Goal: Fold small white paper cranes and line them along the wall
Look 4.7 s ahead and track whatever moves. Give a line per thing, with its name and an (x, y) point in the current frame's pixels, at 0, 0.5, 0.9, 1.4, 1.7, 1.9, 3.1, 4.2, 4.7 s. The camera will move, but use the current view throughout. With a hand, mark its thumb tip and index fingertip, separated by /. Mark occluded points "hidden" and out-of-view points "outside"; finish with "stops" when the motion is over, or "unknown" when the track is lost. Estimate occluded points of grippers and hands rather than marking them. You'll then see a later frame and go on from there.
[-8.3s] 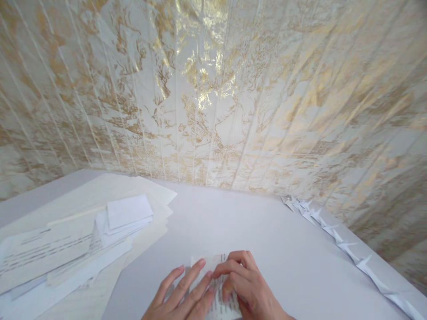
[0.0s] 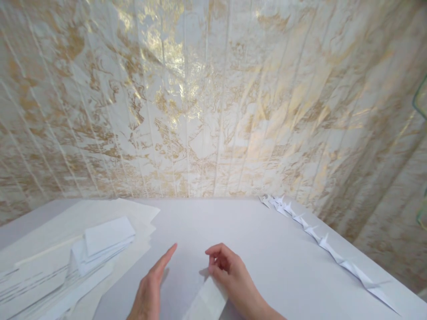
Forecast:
white paper square with printed text: (208, 301) (201, 268) (194, 259) (184, 273) (178, 276) (178, 277) (176, 293) (187, 269) (188, 273)
right hand: (209, 270)/(206, 256) (214, 238)/(216, 239) (211, 247)/(214, 242) (197, 269)/(195, 256) (193, 270)/(189, 273) (196, 270)/(190, 277) (185, 291)/(187, 292) (195, 272)/(196, 272) (195, 268)/(197, 276)

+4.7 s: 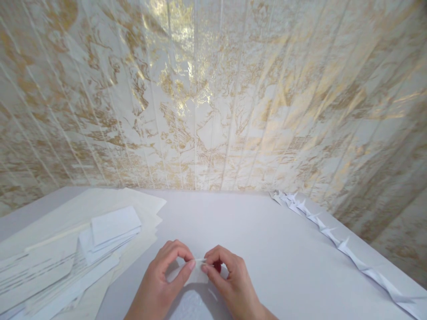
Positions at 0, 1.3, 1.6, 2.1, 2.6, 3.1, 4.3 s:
white paper square with printed text: (197, 270) (199, 265) (198, 267) (202, 248) (207, 263) (203, 282) (201, 283)
left hand: (194, 260)/(190, 270) (194, 261)/(195, 265) (194, 262)/(195, 267) (202, 266)/(194, 287) (197, 272)/(191, 288) (199, 271)/(197, 286) (199, 267)/(197, 281)
right hand: (204, 266)/(206, 274) (206, 258)/(205, 263) (205, 266)/(204, 269) (203, 273)/(206, 282) (210, 264)/(202, 258) (203, 266)/(203, 271) (202, 268)/(205, 279)

